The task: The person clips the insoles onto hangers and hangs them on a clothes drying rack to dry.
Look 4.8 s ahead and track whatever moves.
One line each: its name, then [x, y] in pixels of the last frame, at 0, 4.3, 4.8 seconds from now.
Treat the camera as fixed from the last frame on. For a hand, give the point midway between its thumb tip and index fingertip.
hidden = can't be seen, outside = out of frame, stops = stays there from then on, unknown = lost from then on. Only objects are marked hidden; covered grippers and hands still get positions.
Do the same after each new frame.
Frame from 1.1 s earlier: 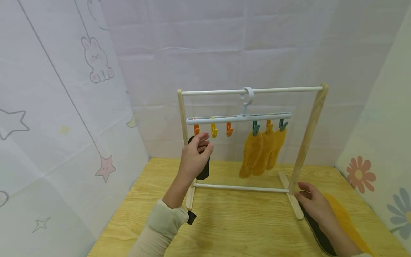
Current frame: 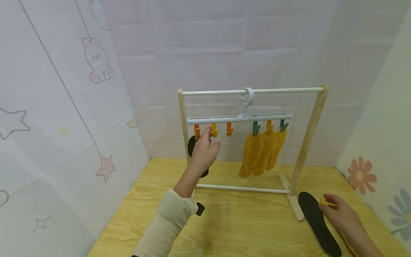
yellow fleece insole: [342, 228] [324, 209] [314, 204]
right hand: [327, 198] [328, 206] [318, 201]

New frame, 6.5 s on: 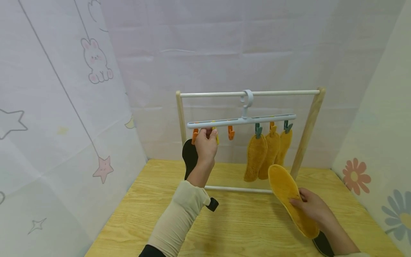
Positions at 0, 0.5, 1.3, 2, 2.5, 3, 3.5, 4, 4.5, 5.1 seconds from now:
yellow fleece insole: [292, 201] [286, 197] [280, 195] [271, 191] [268, 189] [262, 186] [257, 184] [252, 181] [248, 179] [243, 177]
right hand: [296, 196] [291, 194] [284, 192] [275, 189] [272, 188] [266, 185] [262, 183] [257, 181] [252, 179] [247, 177]

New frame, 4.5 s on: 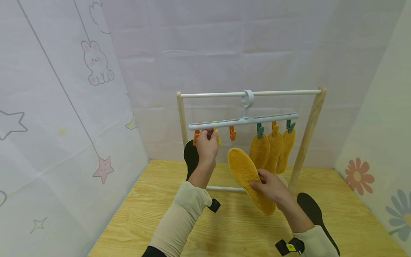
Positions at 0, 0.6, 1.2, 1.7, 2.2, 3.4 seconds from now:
yellow fleece insole: [250, 180] [245, 178] [242, 177] [239, 176] [237, 175] [232, 173]
right hand: [254, 180] [250, 177] [247, 176] [244, 174] [241, 174] [236, 173]

